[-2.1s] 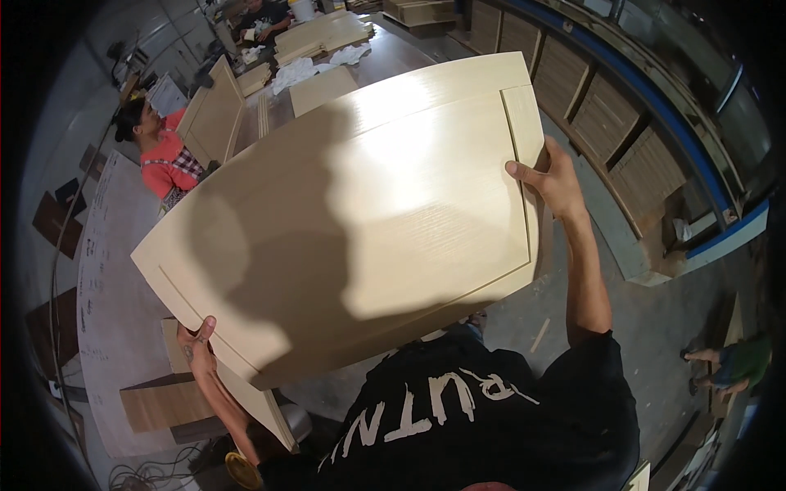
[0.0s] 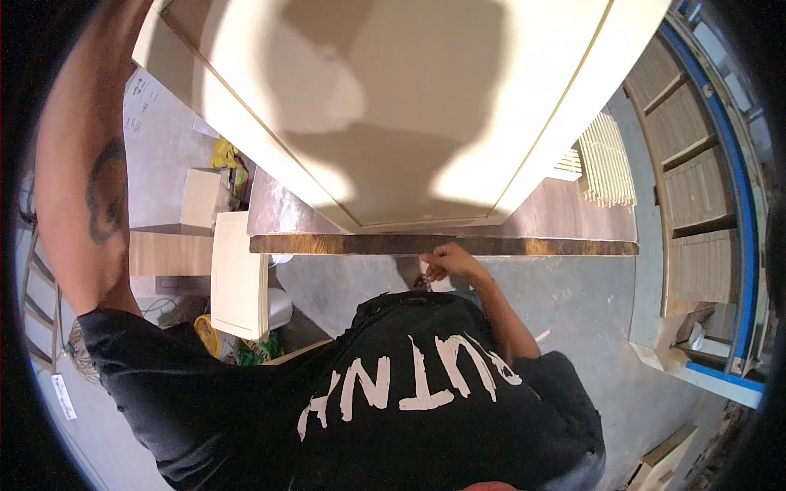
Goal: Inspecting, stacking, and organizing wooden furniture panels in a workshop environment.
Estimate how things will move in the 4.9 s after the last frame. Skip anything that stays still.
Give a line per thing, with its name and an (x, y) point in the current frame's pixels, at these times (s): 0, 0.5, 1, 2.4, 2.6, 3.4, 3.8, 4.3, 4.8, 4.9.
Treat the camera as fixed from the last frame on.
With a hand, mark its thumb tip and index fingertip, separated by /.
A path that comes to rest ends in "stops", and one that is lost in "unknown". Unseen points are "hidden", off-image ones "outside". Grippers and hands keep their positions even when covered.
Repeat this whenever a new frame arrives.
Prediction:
cream framed cabinet door: hidden hidden (418, 86) (438, 62) (251, 6) (340, 111) (349, 157) (326, 262) (325, 322) (327, 327)
right hand: (424, 255)/(430, 266) (448, 230)/(445, 223) (541, 183)/(562, 160) (465, 222)/(485, 211) (466, 211)/(459, 200) (622, 191)/(640, 171) (623, 191)/(642, 168) (484, 144)/(474, 112) (367, 193)/(343, 177) (362, 198)/(337, 184)

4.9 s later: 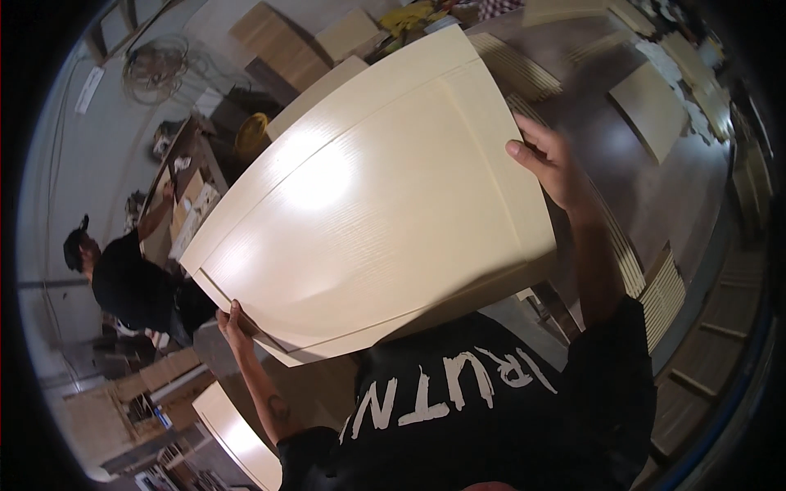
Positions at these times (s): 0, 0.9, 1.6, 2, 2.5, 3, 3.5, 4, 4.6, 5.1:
cream framed cabinet door: (375, 209) (255, 275) (235, 264) (253, 293) (267, 257) (267, 258) (267, 258) hidden hidden hidden
left hand: (235, 305)/(234, 299) (291, 357)/(303, 352) (300, 348)/(309, 343) (319, 352)/(328, 350) (463, 356)/(470, 346) (428, 335)/(435, 326) (442, 355)/(444, 347) (451, 408)/(451, 401) (484, 454)/(485, 446) outside
right hand: (510, 147)/(499, 121) (158, 274)/(164, 266) (150, 277)/(155, 273) (243, 295)/(240, 291) (256, 255)/(253, 255) (263, 246)/(263, 243) (315, 300)/(319, 299) (379, 421)/(373, 412) outside outside

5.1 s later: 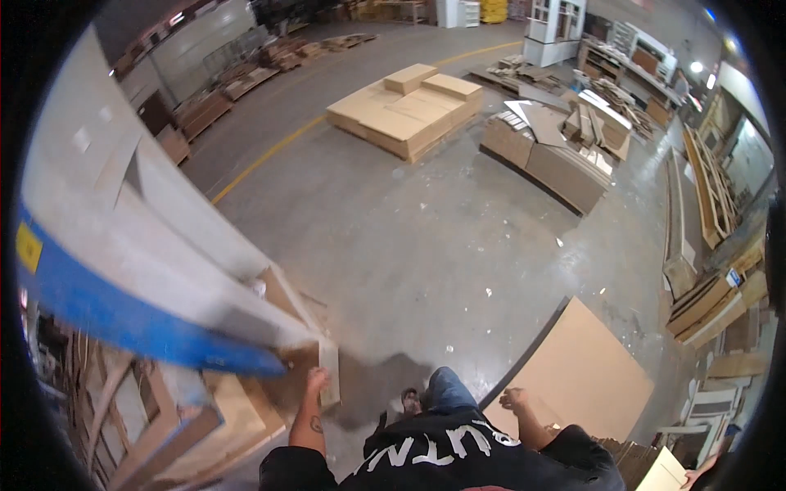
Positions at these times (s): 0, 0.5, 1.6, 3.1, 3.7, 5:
left hand: (320, 374)/(322, 379) (359, 297)/(362, 305) (453, 59)/(461, 66) (462, 86)/(462, 95) (474, 83)/(476, 92) (473, 102)/(474, 108)
right hand: (498, 391)/(497, 394) (475, 326)/(477, 325) (442, 59)/(447, 64) (485, 47)/(484, 50) (455, 75)/(455, 78) (455, 86)/(458, 92)

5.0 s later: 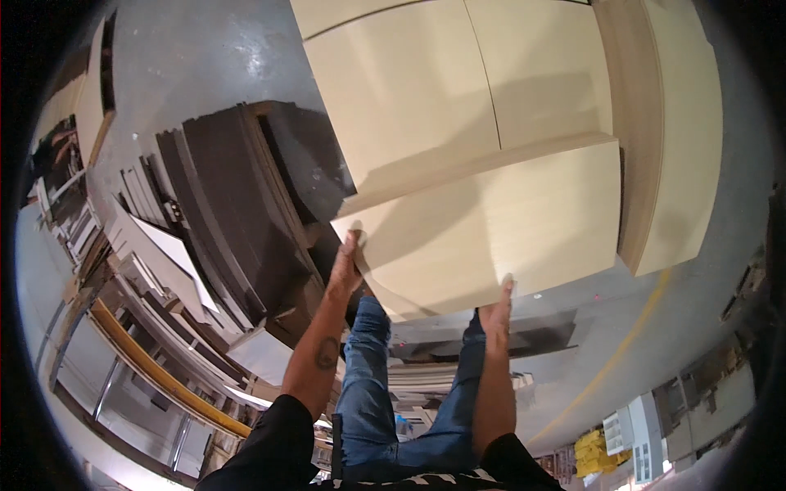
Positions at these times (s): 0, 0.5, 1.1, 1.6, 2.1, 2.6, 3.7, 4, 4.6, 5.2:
bundle of flat light wood panels: (481, 227) (453, 258) (448, 258) (316, 412) (138, 427) hidden hidden hidden hidden hidden
left hand: (346, 232)/(362, 227) (323, 220)/(338, 219) (318, 240)/(337, 229) (188, 413)/(212, 397) (114, 426)/(126, 402) unknown
right hand: (510, 283)/(493, 271) (524, 321)/(518, 313) (575, 252)/(568, 245) (548, 390)/(515, 355) unknown

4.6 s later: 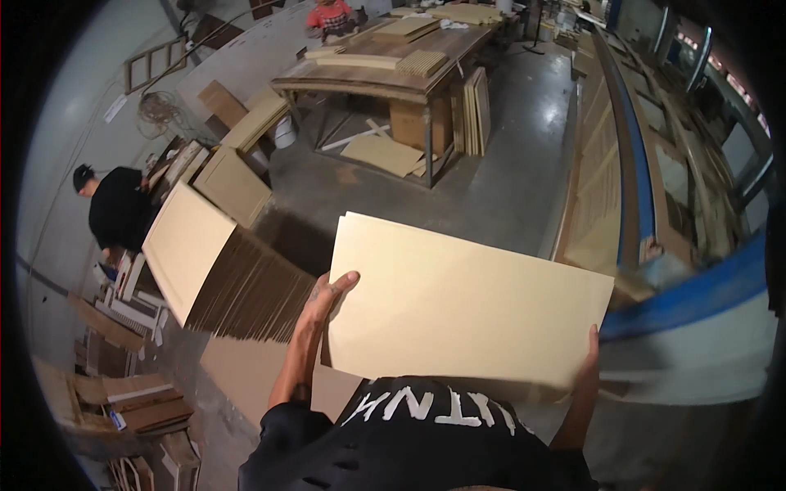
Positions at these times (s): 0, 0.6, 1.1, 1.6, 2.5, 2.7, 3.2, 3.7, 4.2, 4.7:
bundle of flat light wood panels: (464, 313) (498, 112) (545, 69) (541, 50) (512, 24) (489, 17) (428, 8) (412, 15) (418, 15) (419, 16)
left hand: (358, 274)/(359, 269) (454, 84)/(443, 97) (503, 50)/(495, 58) (521, 34)/(513, 42) (493, 19)/(489, 27) (471, 18)/(467, 27) (401, 11)/(403, 17) (395, 22)/(392, 28) (417, 23)/(410, 24) (515, 82)/(519, 86)
right hand: (596, 327)/(573, 321) (602, 166)/(598, 179) (606, 108)/(602, 119) (602, 80)/(601, 88) (549, 28)/(547, 36) (516, 15)/(512, 21) (446, 5)/(444, 11) (432, 14)/(429, 14) (434, 16)/(432, 17) (502, 48)/(502, 51)

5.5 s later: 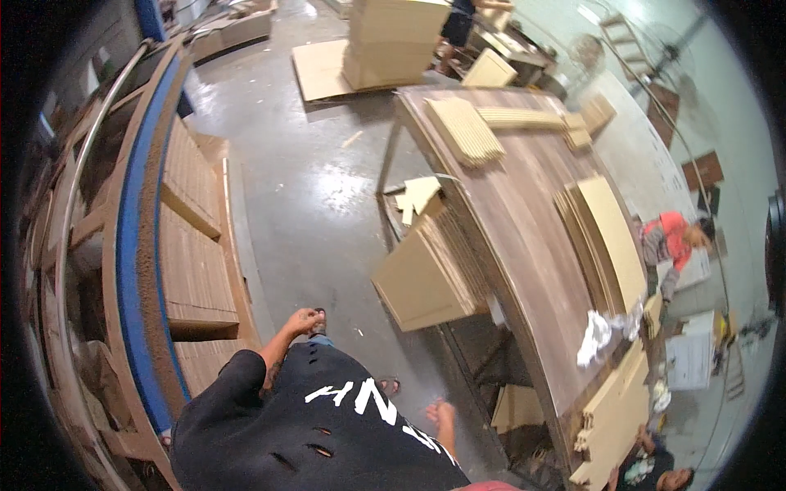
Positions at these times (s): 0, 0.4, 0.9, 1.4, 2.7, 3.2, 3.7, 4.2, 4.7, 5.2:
left hand: (320, 317)/(315, 320) (263, 285)/(263, 296) (234, 239)/(235, 248) (244, 204)/(246, 211) (211, 100)/(212, 107) (185, 56)/(188, 57) (187, 66)/(187, 69) (158, 70)/(158, 73) (156, 50)/(156, 54) (158, 49)/(157, 52)
right hand: (437, 399)/(433, 401) (386, 314)/(384, 319) (354, 231)/(360, 237) (314, 85)/(315, 90) (254, 36)/(256, 39) (253, 54)/(255, 55) (214, 33)/(215, 35) (200, 34)/(201, 37) (195, 35)/(196, 37) (185, 23)/(186, 26)

